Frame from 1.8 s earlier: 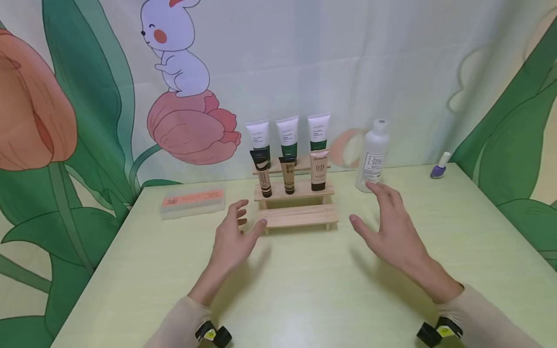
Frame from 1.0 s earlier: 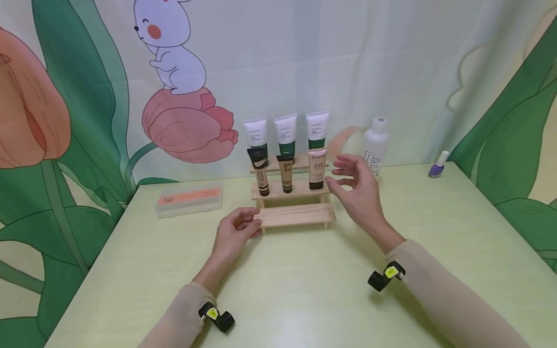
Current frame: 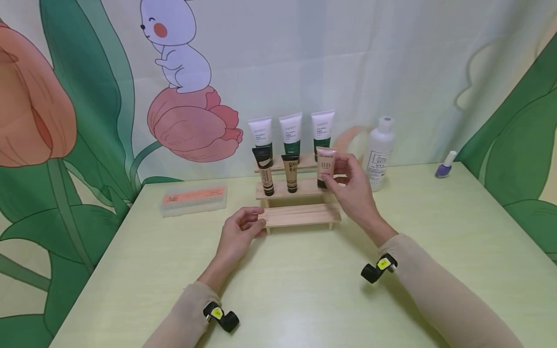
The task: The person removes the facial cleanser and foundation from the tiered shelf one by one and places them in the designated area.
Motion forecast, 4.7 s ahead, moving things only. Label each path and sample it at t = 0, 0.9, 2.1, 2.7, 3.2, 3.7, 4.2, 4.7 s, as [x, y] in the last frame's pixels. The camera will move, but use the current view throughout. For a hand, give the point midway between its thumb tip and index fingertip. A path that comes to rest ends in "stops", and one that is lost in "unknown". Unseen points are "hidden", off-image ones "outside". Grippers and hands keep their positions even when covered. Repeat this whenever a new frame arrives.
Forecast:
pink BB cream tube with black cap: [326, 167] [395, 154] [473, 191] [459, 203] [454, 209] [458, 212] stops
right hand: [323, 167] [385, 156] [457, 190] [447, 201] [445, 203] [451, 202] [460, 194] [435, 186]

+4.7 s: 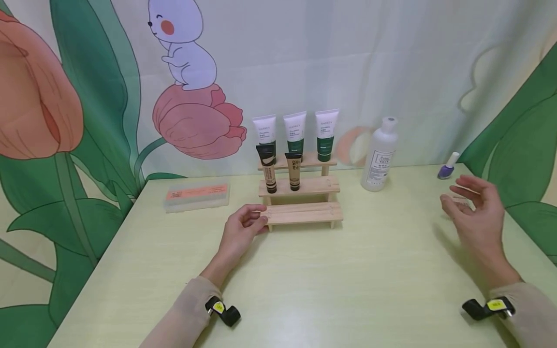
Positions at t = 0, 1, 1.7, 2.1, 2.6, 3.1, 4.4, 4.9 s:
short tan foundation tube with black cap: [294, 172] [294, 172] [294, 172] [295, 171] [296, 171] [325, 164] [434, 180] [425, 202]
right hand: [437, 186] [329, 168] [296, 169] [293, 169] [294, 169] [322, 164] [422, 179] [415, 198]

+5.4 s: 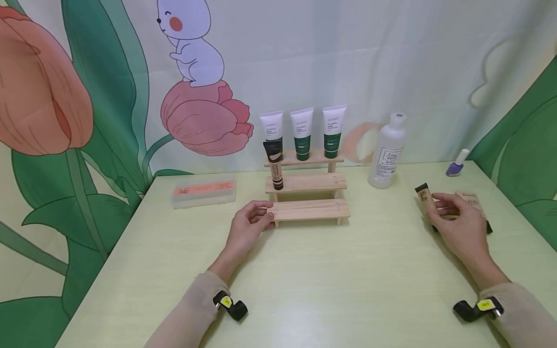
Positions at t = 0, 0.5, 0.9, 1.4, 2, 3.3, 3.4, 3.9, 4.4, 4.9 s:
slim beige and black foundation tube: [276, 165] [276, 165] [276, 165] [276, 165] [276, 165] [276, 165] [278, 165] [301, 149] [347, 132] [393, 143]
right hand: [418, 200] [417, 202] [421, 197] [418, 184] [332, 164] [276, 166] [278, 166] [299, 153] [342, 138] [383, 146]

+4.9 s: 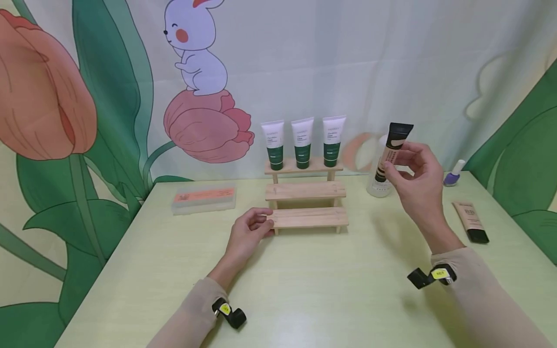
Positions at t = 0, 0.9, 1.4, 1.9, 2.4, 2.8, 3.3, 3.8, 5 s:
slim beige and black foundation tube: [391, 152] [391, 204] [388, 209] [387, 215] [385, 220] stops
right hand: [381, 155] [384, 203] [380, 208] [379, 211] [378, 211] [383, 207] [383, 197] [350, 155] [327, 144]

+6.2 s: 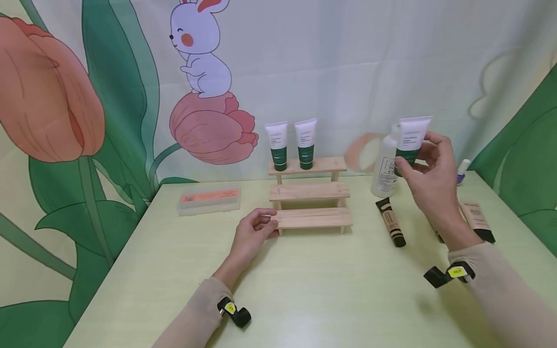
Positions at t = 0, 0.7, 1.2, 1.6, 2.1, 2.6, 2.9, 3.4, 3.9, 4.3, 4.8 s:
white and green facial cleanser tube: [410, 144] [480, 164] [526, 205] [533, 242] [525, 271] [518, 277] [516, 277] [522, 280] [514, 281] stops
right hand: [397, 148] [462, 166] [505, 200] [509, 231] [501, 260] [496, 264] [500, 264] [513, 258] unknown

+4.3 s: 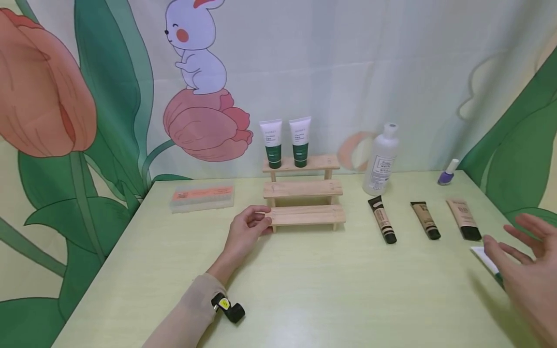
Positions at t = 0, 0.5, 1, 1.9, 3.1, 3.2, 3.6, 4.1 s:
white and green facial cleanser tube: [300, 142] [300, 142] [300, 142] [301, 141] [328, 138] [336, 139] [381, 144] [441, 164]
right hand: [485, 221] [399, 174] [337, 152] [300, 143] [322, 141] [329, 141] [372, 146] [426, 165]

